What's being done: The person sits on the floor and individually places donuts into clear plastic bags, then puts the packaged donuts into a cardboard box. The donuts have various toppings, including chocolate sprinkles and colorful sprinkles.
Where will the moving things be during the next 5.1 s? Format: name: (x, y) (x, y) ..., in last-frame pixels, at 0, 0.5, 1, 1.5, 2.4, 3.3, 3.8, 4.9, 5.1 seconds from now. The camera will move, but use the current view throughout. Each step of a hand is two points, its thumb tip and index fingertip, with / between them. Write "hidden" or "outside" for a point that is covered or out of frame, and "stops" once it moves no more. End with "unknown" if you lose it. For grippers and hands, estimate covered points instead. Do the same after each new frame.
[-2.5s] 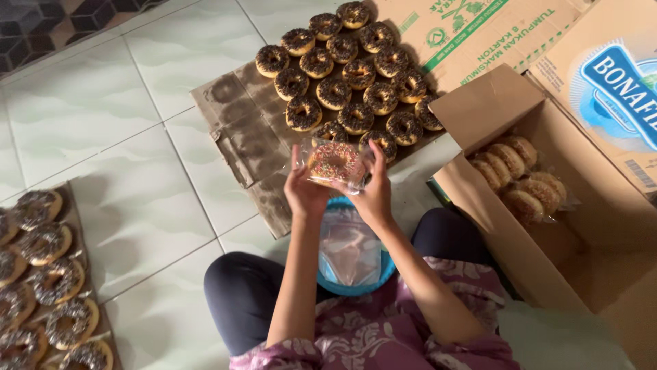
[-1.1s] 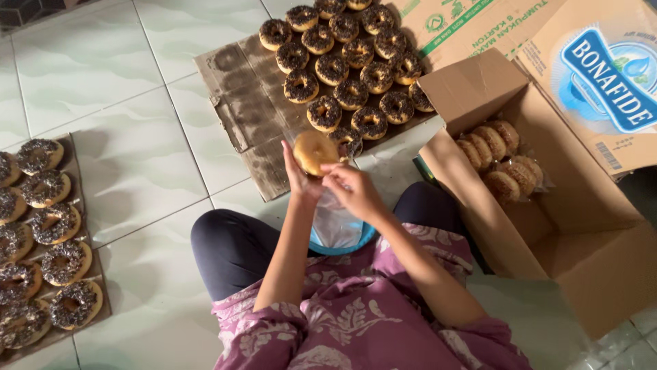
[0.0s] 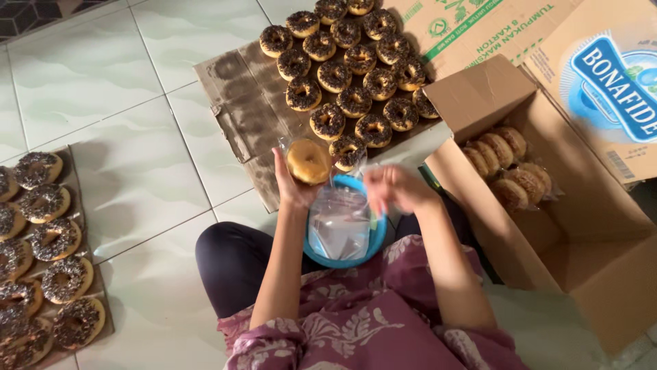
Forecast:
bagged donut with colorful sprinkles: (308, 161) (322, 160) (363, 184) (351, 166) (370, 163) (519, 176) (506, 180) (497, 197) (497, 197)
left hand: (272, 148)/(308, 139) (292, 146)/(326, 142) (334, 162)/(338, 166) (322, 147)/(321, 150) (335, 140)/(350, 140) (350, 161)/(355, 163) (345, 172)/(348, 173) (347, 205)/(338, 200) (343, 183)/(331, 173)
right hand: (367, 186)/(377, 196) (337, 175)/(339, 171) (376, 156)/(373, 158) (380, 154)/(376, 147) (396, 129)/(405, 119) (512, 192)/(522, 185) (485, 181)/(491, 183) (347, 190)/(353, 185) (351, 188)/(348, 188)

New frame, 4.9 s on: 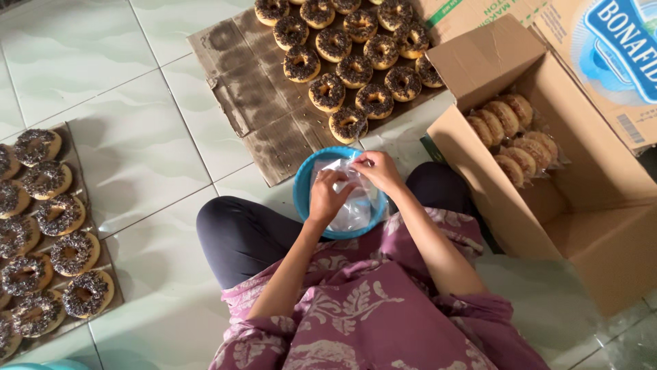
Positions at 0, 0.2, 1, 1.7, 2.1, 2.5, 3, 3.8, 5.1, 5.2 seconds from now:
clear plastic bag: (349, 190) (348, 190) (338, 181) (346, 159) (348, 170) (294, 150) (293, 146) (290, 146) (292, 132) (296, 129)
left hand: (353, 183)/(343, 178) (348, 161)/(335, 150) (335, 153)/(348, 153) (300, 145)/(320, 142) (331, 142)/(339, 134) (268, 135)/(273, 135) (264, 131)/(271, 131) (264, 133)/(269, 133) (257, 129)/(271, 130) (260, 127)/(274, 128)
right hand: (352, 168)/(358, 163) (356, 166)/(353, 166) (353, 161)/(333, 168) (328, 161)/(327, 129) (310, 191)/(326, 146) (352, 148)/(357, 159) (390, 147)/(396, 144) (356, 148)/(361, 144) (352, 131)/(374, 96) (358, 131)/(378, 90)

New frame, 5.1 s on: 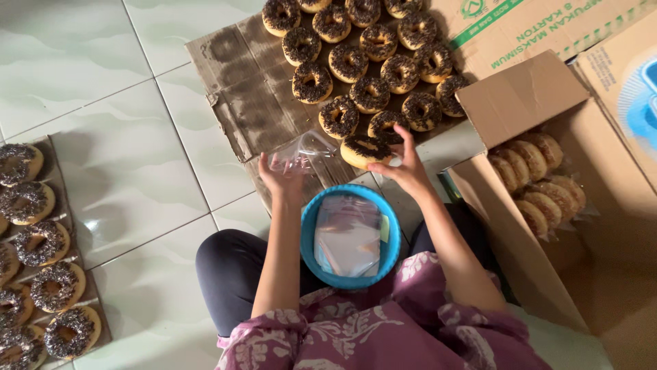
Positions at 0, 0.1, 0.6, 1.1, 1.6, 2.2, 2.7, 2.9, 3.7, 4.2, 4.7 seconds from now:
chocolate sprinkle donut: (365, 152) (368, 156) (358, 173) (351, 181) (347, 171) (348, 176) (343, 173) (320, 170) (364, 194) (382, 201) (381, 199)
clear plastic bag: (301, 157) (305, 155) (357, 176) (356, 186) (351, 177) (349, 181) (344, 178) (320, 174) (358, 183) (383, 193) (382, 195)
left hand: (263, 156)/(277, 154) (267, 154)/(281, 153) (324, 161)/(321, 139) (342, 186)/(348, 173) (342, 185)/(340, 171) (307, 167)/(346, 156) (312, 164)/(342, 155) (280, 165)/(320, 152) (332, 173)/(339, 168) (349, 177)/(355, 176) (347, 173)/(351, 176)
right hand: (371, 170)/(395, 128) (380, 175)/(402, 126) (356, 198)/(406, 157) (367, 216)/(405, 172) (397, 184)/(397, 193) (356, 232)/(356, 216) (352, 274)/(360, 274) (394, 242)/(394, 239) (377, 174)/(380, 173) (406, 173)/(417, 179) (417, 185)/(413, 179)

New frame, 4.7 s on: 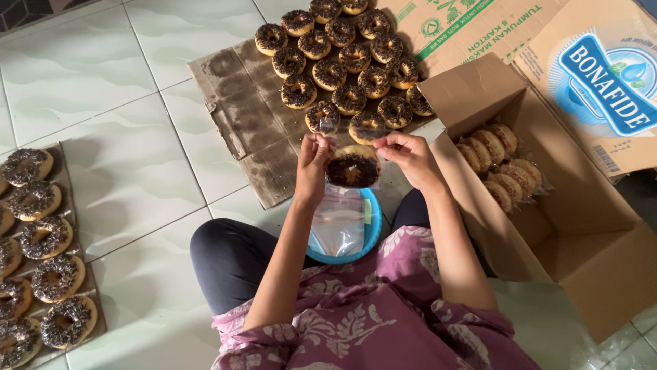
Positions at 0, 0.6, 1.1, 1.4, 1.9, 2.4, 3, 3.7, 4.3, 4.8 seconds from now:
chocolate sprinkle donut: (353, 166) (360, 160) (365, 162) (353, 151) (496, 116) (494, 185) hidden hidden hidden hidden
clear plastic bag: (353, 159) (359, 157) (365, 160) (354, 147) (491, 115) (494, 185) hidden hidden hidden hidden
clear plastic bag: hidden hidden hidden hidden hidden hidden (337, 210) (348, 211) (342, 209) (351, 204)
left hand: (323, 139)/(326, 143) (323, 146)/(321, 149) (332, 137)/(354, 137) (316, 134)/(332, 138) (339, 161)/(343, 167) (338, 210)/(331, 200) (344, 212)/(338, 210) (350, 188)/(342, 175) (342, 180)/(341, 174) (351, 170)/(353, 181)
right hand: (382, 152)/(378, 146) (389, 138)/(387, 139) (384, 131)/(389, 117) (425, 118)/(417, 120) (486, 119)/(501, 107) (491, 182)/(503, 176) (464, 135)/(470, 139) (355, 186)/(355, 185) (352, 191)/(348, 185) (375, 158)/(381, 179)

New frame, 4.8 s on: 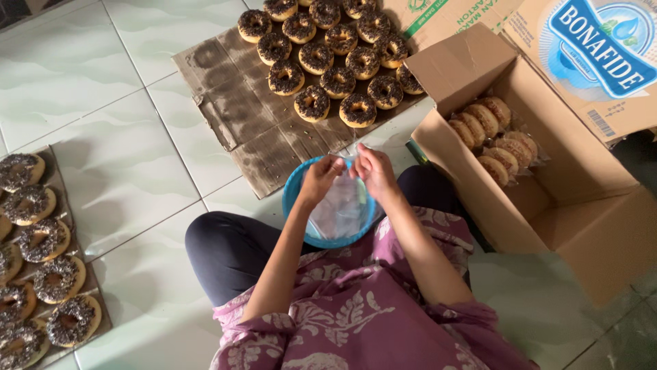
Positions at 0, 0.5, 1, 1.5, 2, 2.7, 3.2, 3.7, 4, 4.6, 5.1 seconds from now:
chocolate sprinkle donut: (311, 104) (311, 104) (311, 104) (311, 104) (311, 104) (311, 104) (311, 104) (288, 113) (300, 124) (328, 140) (310, 155)
clear plastic bag: (341, 195) (327, 189) (314, 175) (345, 176) (272, 158) (258, 158) (261, 156) (251, 178) (259, 163) (325, 142) (311, 161)
left hand: (339, 161)/(342, 172) (345, 163)/(357, 167) (317, 165)/(336, 155) (294, 156)/(314, 152) (246, 149)/(252, 147) (234, 147)/(243, 145) (237, 147)/(248, 146) (224, 167)/(242, 162) (232, 159)/(250, 156) (280, 136)/(289, 119) (310, 162)/(315, 155)
right hand: (362, 147)/(369, 168) (355, 165)/(330, 171) (324, 165)/(307, 155) (323, 170)/(322, 143) (319, 155)/(317, 161) (315, 136)/(321, 126) (312, 134)/(316, 114) (298, 135)/(303, 107) (302, 133)/(318, 115) (337, 154)/(360, 133) (325, 182)/(356, 144)

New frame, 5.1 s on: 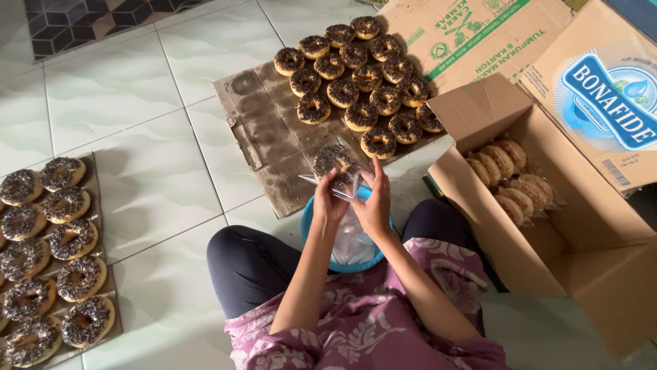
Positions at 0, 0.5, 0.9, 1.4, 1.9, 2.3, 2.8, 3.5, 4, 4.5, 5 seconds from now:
chocolate sprinkle donut: (336, 164) (326, 160) (342, 161) (337, 163) (344, 171) (330, 171) (354, 190) (367, 179) (371, 173) (374, 180) (364, 165)
clear plastic bag: (335, 171) (336, 165) (344, 163) (337, 165) (344, 173) (330, 172) (352, 184) (367, 174) (371, 170) (375, 178) (364, 163)
left hand: (333, 172)/(338, 166) (335, 174)/(332, 161) (343, 179)/(333, 169) (306, 161)/(338, 151) (317, 160)/(344, 158) (297, 163)/(330, 155) (331, 171)/(340, 170) (336, 154)/(337, 158) (338, 150)/(337, 157) (348, 153)/(360, 154) (335, 145)/(340, 152)
right hand: (346, 190)/(378, 157) (371, 172)/(358, 174) (369, 168)/(371, 172) (348, 200)/(347, 194) (336, 219)/(340, 219) (380, 180)/(379, 174) (363, 171)/(367, 172) (394, 166)/(391, 162) (403, 158)/(406, 160) (399, 149)/(415, 128) (366, 174)/(363, 164)

